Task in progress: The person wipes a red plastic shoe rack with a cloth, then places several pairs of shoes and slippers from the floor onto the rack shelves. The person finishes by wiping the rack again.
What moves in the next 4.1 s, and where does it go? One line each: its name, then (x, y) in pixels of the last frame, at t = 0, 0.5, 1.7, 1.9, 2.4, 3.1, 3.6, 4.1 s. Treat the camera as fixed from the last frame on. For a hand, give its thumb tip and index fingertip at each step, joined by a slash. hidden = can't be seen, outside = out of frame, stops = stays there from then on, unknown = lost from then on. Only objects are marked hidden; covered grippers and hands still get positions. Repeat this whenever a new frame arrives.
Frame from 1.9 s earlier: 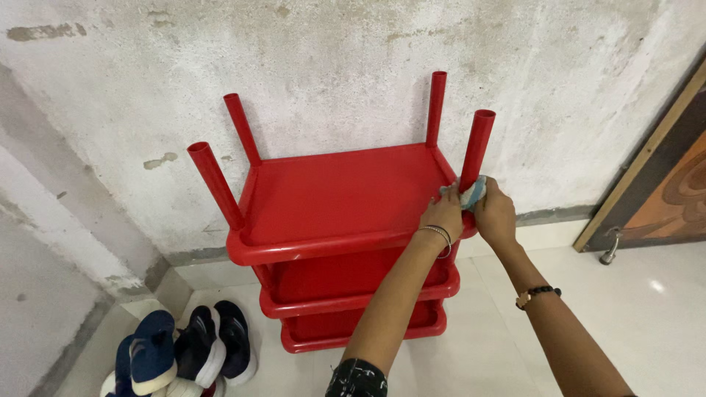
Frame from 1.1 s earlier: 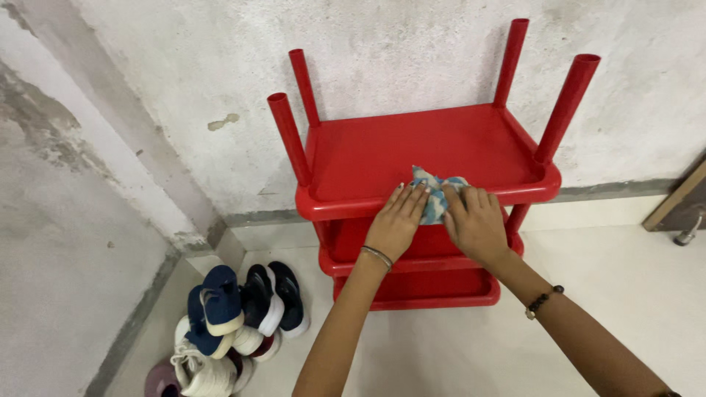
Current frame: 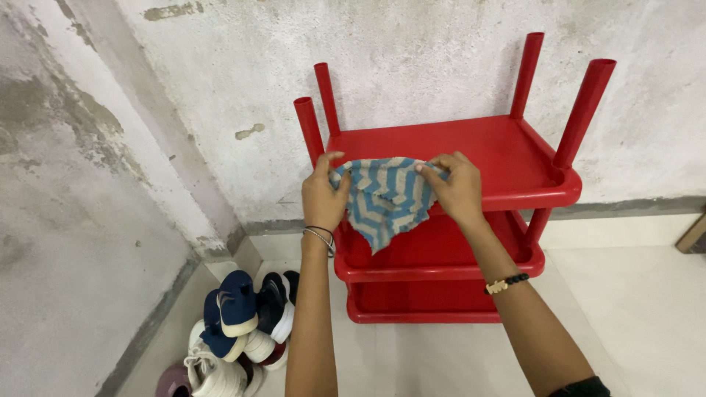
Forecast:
blue and beige zigzag cloth: (384, 196) (358, 199) (407, 207) (361, 212) (470, 202) (415, 209) (344, 196) (372, 205)
left hand: (346, 177)/(340, 158) (348, 209)/(344, 194) (400, 222)/(392, 193) (357, 220)/(351, 194) (469, 202)/(456, 188) (405, 218)/(402, 192) (331, 220)/(336, 205) (369, 213)/(363, 198)
right hand: (418, 168)/(428, 167) (357, 216)/(351, 191) (420, 218)/(419, 191) (367, 225)/(365, 197) (479, 201)/(483, 186) (431, 208)/(430, 189) (353, 210)/(347, 198) (380, 209)/(378, 195)

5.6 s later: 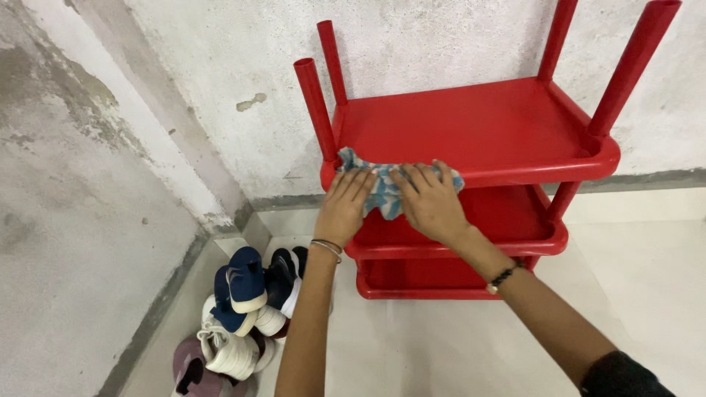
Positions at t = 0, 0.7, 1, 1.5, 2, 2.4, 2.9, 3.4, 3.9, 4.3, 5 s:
blue and beige zigzag cloth: (384, 186) (513, 187) (568, 178) (397, 192) (378, 225) (432, 255) (466, 252) (329, 288) (344, 376) stops
blue slip-on shoe with cream sole: (246, 279) (246, 279) (246, 279) (246, 279) (246, 279) (246, 279) (246, 279) (246, 279) (246, 279) (237, 275) (185, 167)
left hand: (357, 198)/(374, 172) (495, 191)/(514, 169) (540, 193)/(572, 169) (370, 205)/(388, 175) (355, 249)/(371, 226) (421, 265)/(425, 239) (447, 256)/(459, 237) (316, 311)/(324, 291) (253, 336)/(239, 313) (249, 315)/(234, 297) (234, 272)/(204, 243)
right hand: (404, 194)/(395, 170) (543, 200)/(533, 175) (590, 195)/(593, 170) (421, 196)/(406, 174) (400, 244)/(379, 228) (448, 259)/(434, 239) (470, 257)/(462, 239) (342, 300)/(326, 293) (271, 329)/(260, 298) (247, 311)/(253, 273) (233, 251)/(233, 204)

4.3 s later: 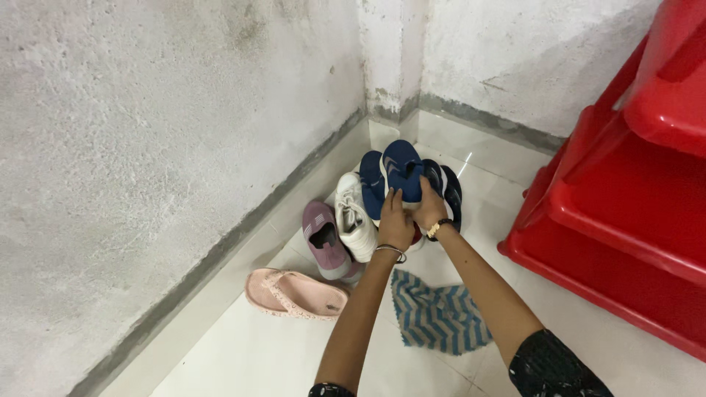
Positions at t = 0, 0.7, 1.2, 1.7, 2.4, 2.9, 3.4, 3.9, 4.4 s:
blue slip-on shoe with cream sole: (403, 170) outside outside outside outside (651, 234) (701, 200) (647, 183) (650, 187)
left hand: (406, 216)/(398, 191) (548, 178)/(552, 119) outside outside outside (629, 350)/(669, 335) (641, 274)/(657, 228) (619, 256)/(621, 210) (516, 246)/(511, 198)
right hand: (402, 210)/(422, 176) (539, 148)/(605, 80) outside outside outside (676, 342)/outside (670, 253)/outside (632, 220)/(672, 190) (522, 250)/(532, 213)

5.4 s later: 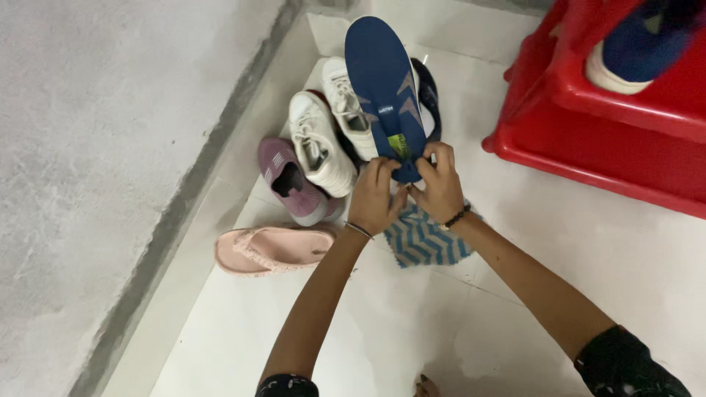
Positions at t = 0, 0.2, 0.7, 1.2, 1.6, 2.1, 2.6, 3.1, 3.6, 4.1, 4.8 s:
blue slip-on shoe with cream sole: (384, 97) (458, 110) outside outside outside (672, 86) stops
dark navy sneaker with white sole: (389, 106) (389, 106) (389, 106) (389, 106) (389, 106) (389, 106) (388, 94) (438, 123) (577, 180) (545, 130) (534, 129)
left hand: (402, 188)/(396, 163) (448, 214)/(463, 192) (623, 226)/(700, 196) (653, 137)/(681, 71) (657, 138)/(679, 72) (443, 149)/(442, 98) (390, 154)/(377, 120) (460, 203)/(460, 177) (548, 263)/(569, 228) (533, 182)/(530, 135) (527, 182)/(522, 136)
right hand: (409, 185)/(419, 167) (456, 208)/(479, 193) (645, 209)/outside (666, 92)/outside (671, 103)/outside (464, 152)/(465, 112) (394, 145)/(388, 108) (473, 193)/(489, 179) (586, 244)/(624, 233) (538, 140)/(577, 117) (532, 138)/(558, 125)

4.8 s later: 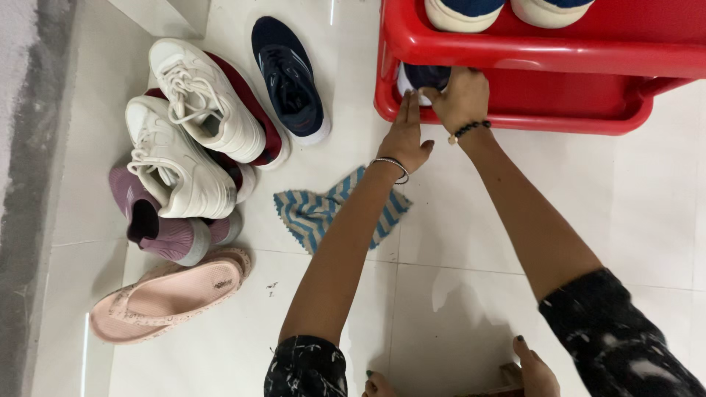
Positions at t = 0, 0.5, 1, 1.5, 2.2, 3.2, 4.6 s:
dark navy sneaker with white sole: (289, 79) (289, 79) (283, 100) (404, 166) (556, 126) (493, 76) (490, 97)
left hand: (431, 146)/(412, 92) (366, 132)/(340, 95) (330, 178)/(317, 139) (458, 229)/(463, 185) (568, 200)/(592, 131) (494, 122)/(469, 63) (428, 152)/(416, 97)
right hand: (422, 92)/(446, 70) (372, 124)/(358, 102) (330, 164)/(325, 147) (470, 211)/(477, 193) (609, 186)/(621, 169) (483, 75)/(508, 53) (429, 127)/(425, 92)

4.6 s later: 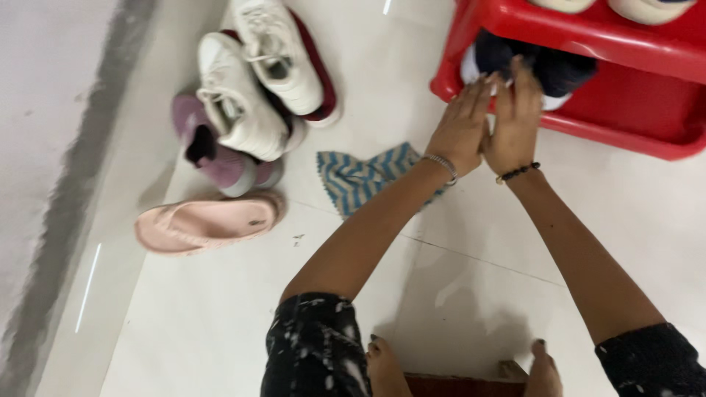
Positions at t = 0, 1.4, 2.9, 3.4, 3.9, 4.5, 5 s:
white lace-up sneaker: (277, 53) outside hidden hidden hidden hidden hidden
left hand: (481, 137)/(484, 81) (344, 56)/outside unknown
right hand: (490, 111)/(498, 75) (309, 8)/outside unknown

